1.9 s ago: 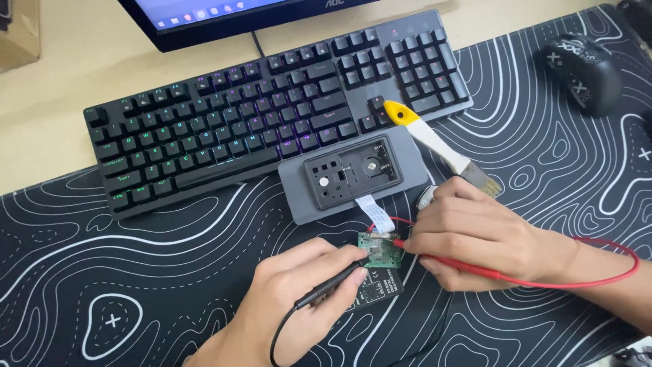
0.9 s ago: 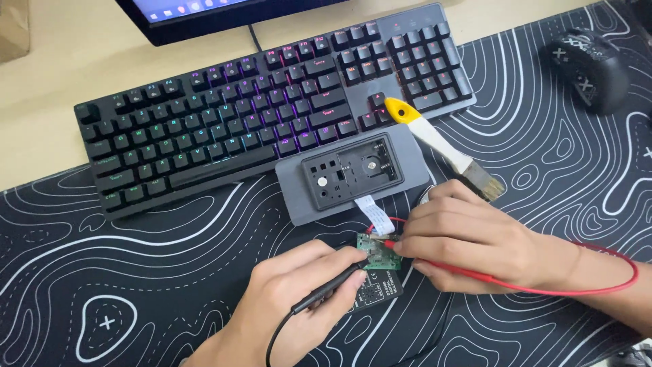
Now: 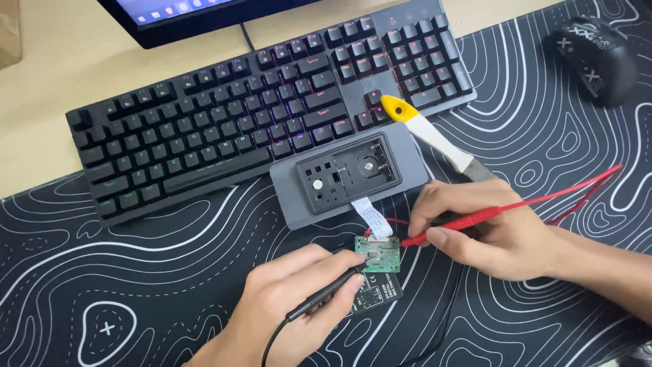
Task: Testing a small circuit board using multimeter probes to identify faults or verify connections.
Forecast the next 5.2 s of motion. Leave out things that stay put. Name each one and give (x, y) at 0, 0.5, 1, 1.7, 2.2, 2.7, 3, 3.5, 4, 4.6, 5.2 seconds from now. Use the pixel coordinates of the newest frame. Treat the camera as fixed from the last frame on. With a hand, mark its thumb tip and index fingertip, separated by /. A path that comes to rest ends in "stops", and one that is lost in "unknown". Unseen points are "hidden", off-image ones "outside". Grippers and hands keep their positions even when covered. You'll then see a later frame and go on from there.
red multimeter probe: (450, 226) (447, 227) (433, 240) (439, 240) (438, 238) (435, 242) stops
right hand: (427, 230)/(411, 235) (426, 230)/(411, 234) (412, 252)/(390, 244) (414, 250)/(395, 245) (415, 247)/(396, 242) (411, 249)/(393, 246) stops

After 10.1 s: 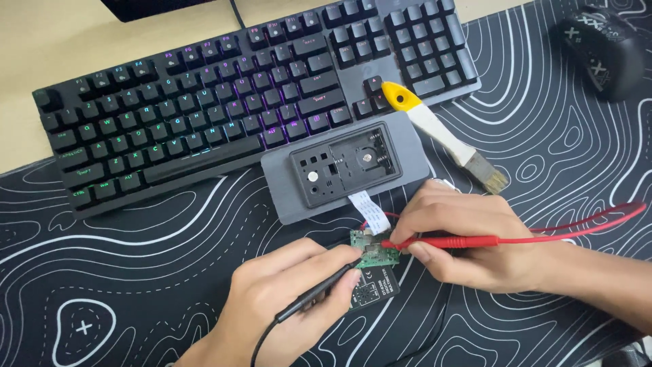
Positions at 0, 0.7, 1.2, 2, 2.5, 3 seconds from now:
black multimeter probe: (317, 291) (312, 287) (322, 288) (324, 290) (320, 289) (331, 286)

